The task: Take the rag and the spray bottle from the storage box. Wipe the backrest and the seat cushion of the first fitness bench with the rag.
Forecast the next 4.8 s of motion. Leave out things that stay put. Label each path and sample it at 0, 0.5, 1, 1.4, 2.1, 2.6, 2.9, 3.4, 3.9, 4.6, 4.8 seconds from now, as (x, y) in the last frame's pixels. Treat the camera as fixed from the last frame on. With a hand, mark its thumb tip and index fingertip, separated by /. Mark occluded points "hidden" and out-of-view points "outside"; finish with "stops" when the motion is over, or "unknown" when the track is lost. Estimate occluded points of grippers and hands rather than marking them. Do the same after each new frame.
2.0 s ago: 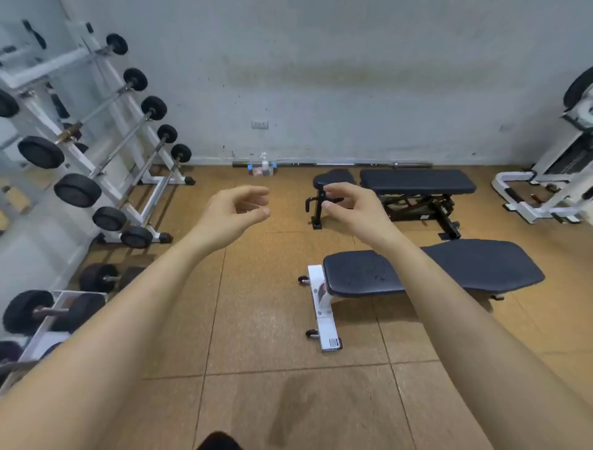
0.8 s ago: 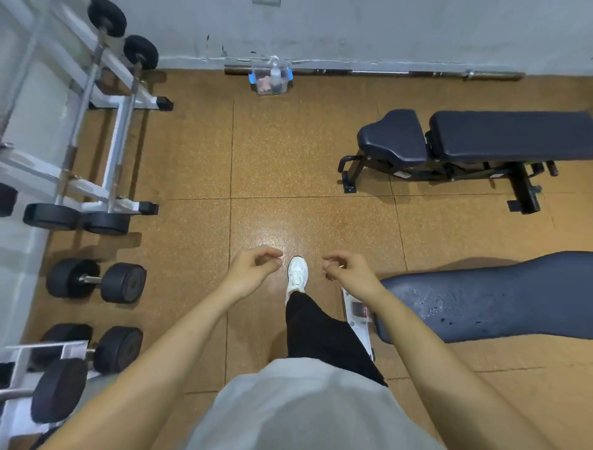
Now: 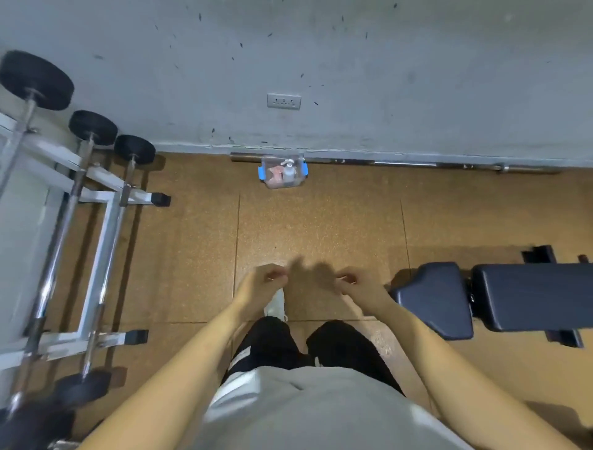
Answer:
pink and white striped rag: (275, 174) (275, 174) (275, 174) (281, 172) (279, 176) (276, 176) (300, 181) (355, 225) (404, 289) (418, 300) (414, 292)
left hand: (285, 280)/(290, 276) (273, 161)/(278, 159) (275, 169)/(276, 169) (282, 171)/(284, 171) (278, 169)/(278, 166) (277, 158)/(278, 158) (303, 156)/(302, 159) (356, 195)/(353, 196) (431, 260)/(430, 263) (452, 277)/(449, 277) (439, 273)/(442, 273)
right hand: (337, 284)/(333, 279) (314, 156)/(313, 156) (286, 159)/(290, 155) (298, 151)/(297, 153) (294, 159)/(293, 162) (279, 158)/(281, 156) (306, 168)/(307, 173) (372, 227)/(376, 222) (414, 314)/(416, 312) (445, 322)/(451, 325) (433, 301)/(445, 307)

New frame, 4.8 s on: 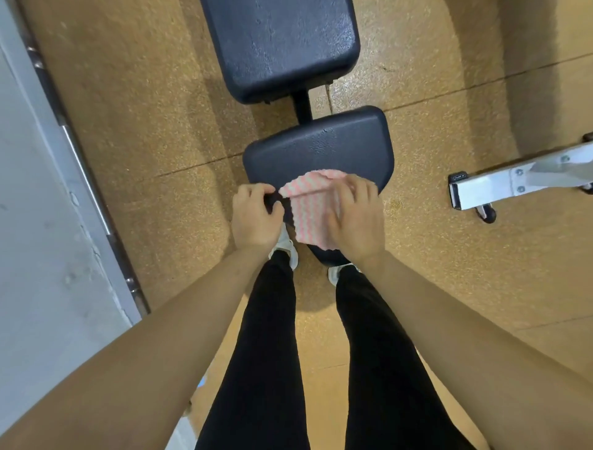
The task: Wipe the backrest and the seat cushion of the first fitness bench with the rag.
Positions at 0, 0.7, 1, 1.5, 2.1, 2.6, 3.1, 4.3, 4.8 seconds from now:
pink and white striped rag: (313, 206) (335, 144) (295, 163) (335, 152) (324, 197) (354, 145) (301, 149) (262, 178) (316, 238)
left hand: (275, 203)/(274, 190) (265, 195)/(243, 171) (255, 194)/(245, 174) (254, 200)/(246, 173) (249, 181)/(236, 164) (275, 182)/(240, 150) (272, 183)/(240, 152) (264, 204)/(246, 184) (296, 244)/(300, 236)
right hand: (333, 211)/(338, 184) (337, 135)/(351, 101) (266, 200)/(261, 165) (333, 154)/(359, 118) (291, 228)/(303, 190) (345, 147)/(378, 112) (278, 143)/(288, 129) (281, 212)/(263, 192) (333, 271)/(334, 255)

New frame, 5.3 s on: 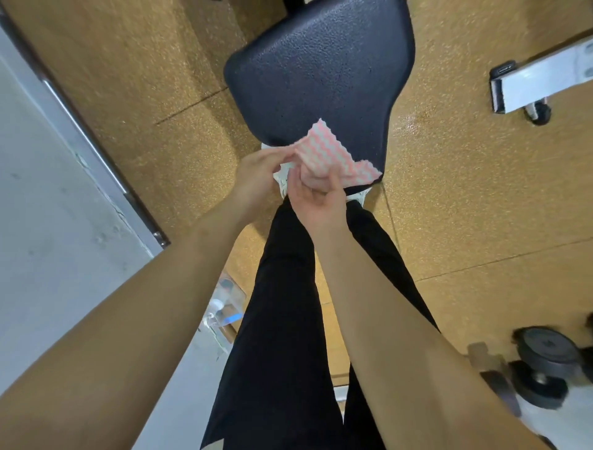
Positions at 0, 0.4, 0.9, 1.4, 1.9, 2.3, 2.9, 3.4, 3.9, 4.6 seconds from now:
pink and white striped rag: (327, 161) (346, 178) (376, 155) (395, 23) outside outside outside outside outside outside
left hand: (292, 152)/(300, 153) (296, 159)/(304, 112) (298, 167)/(305, 116) (293, 166)/(304, 117) (255, 47)/(270, 37) outside outside outside outside outside
right hand: (326, 155)/(303, 163) (354, 181)/(347, 187) (378, 141)/(391, 131) (384, 9)/outside outside outside outside outside outside outside

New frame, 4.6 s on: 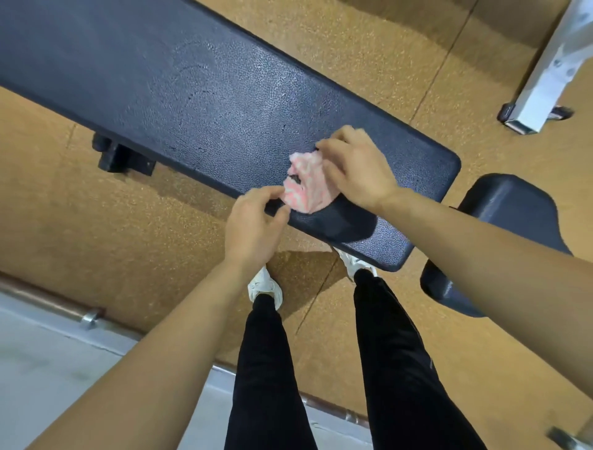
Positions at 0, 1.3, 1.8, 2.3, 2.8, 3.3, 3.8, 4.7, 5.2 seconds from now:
pink and white striped rag: (309, 183) (352, 183) (350, 181) (385, 221) (383, 148) (349, 195) (284, 98) (207, 51) (168, 101)
left hand: (285, 206)/(283, 189) (326, 250)/(325, 234) (288, 213)/(266, 178) (301, 223)/(272, 179) (292, 226)/(270, 181) (290, 220)/(272, 184) (197, 169)/(159, 139) (161, 165)/(156, 150) (86, 115)/(54, 90)
right hand: (323, 161)/(318, 152) (401, 231)/(405, 225) (315, 194)/(327, 148) (357, 240)/(383, 200) (357, 146)/(381, 106) (329, 249)/(324, 205) (260, 129)/(266, 79) (185, 77)/(187, 26) (156, 158)/(135, 124)

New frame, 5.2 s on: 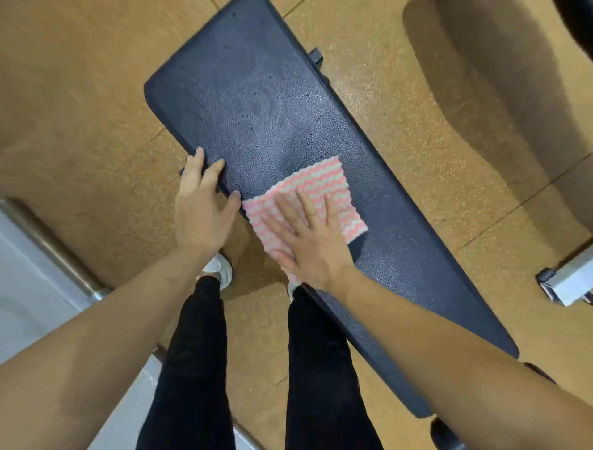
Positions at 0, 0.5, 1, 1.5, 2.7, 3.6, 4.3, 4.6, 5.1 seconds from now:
pink and white striped rag: (306, 206) (308, 124) (248, 144) (251, 43) (213, 49) (269, 65) (362, 183) (393, 228) (426, 269)
left hand: (235, 193)/(218, 160) (215, 182)/(208, 159) (186, 151)/(169, 116) (178, 147)/(170, 119) (157, 99)/(144, 89) (157, 107)/(144, 92) (303, 246)/(248, 213) (311, 256)/(258, 218) (324, 279)/(276, 243)
right hand: (273, 249)/(268, 211) (284, 121)/(310, 86) (213, 201)/(202, 164) (227, 32)/outside (167, 64)/(193, 64) (258, 46)/(282, 4) (355, 175)/(370, 132) (387, 223)/(400, 182) (423, 262)/(440, 226)

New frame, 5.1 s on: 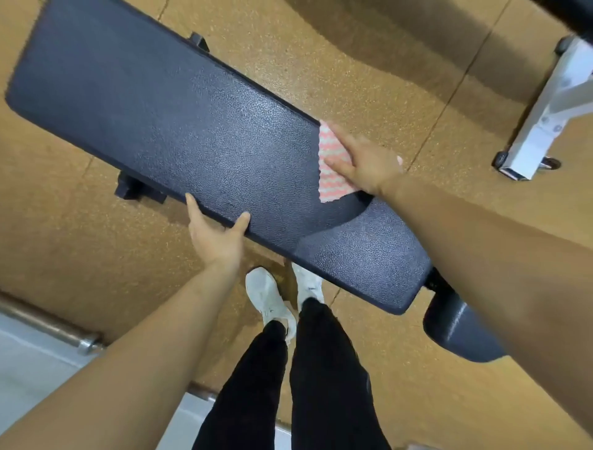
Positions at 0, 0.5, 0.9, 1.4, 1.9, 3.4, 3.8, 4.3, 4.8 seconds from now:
pink and white striped rag: (335, 165) (400, 208) (423, 253) (411, 292) (388, 295) (264, 227) (210, 197) (169, 175) (101, 136)
left hand: (247, 214)/(188, 197) (335, 267)/(277, 240) (335, 265)/(277, 241) (392, 316)/(383, 325) (364, 303)/(357, 303) (252, 215)/(249, 222) (196, 174)/(178, 193) (148, 148)/(130, 169) (79, 117)/(77, 130)
right hand: (325, 157)/(330, 121) (395, 201)/(399, 164) (405, 266)/(437, 233) (417, 293)/(410, 284) (415, 298)/(420, 301) (322, 277)/(302, 213) (320, 277)/(299, 211) (273, 210)/(287, 206) (128, 145)/(124, 83)

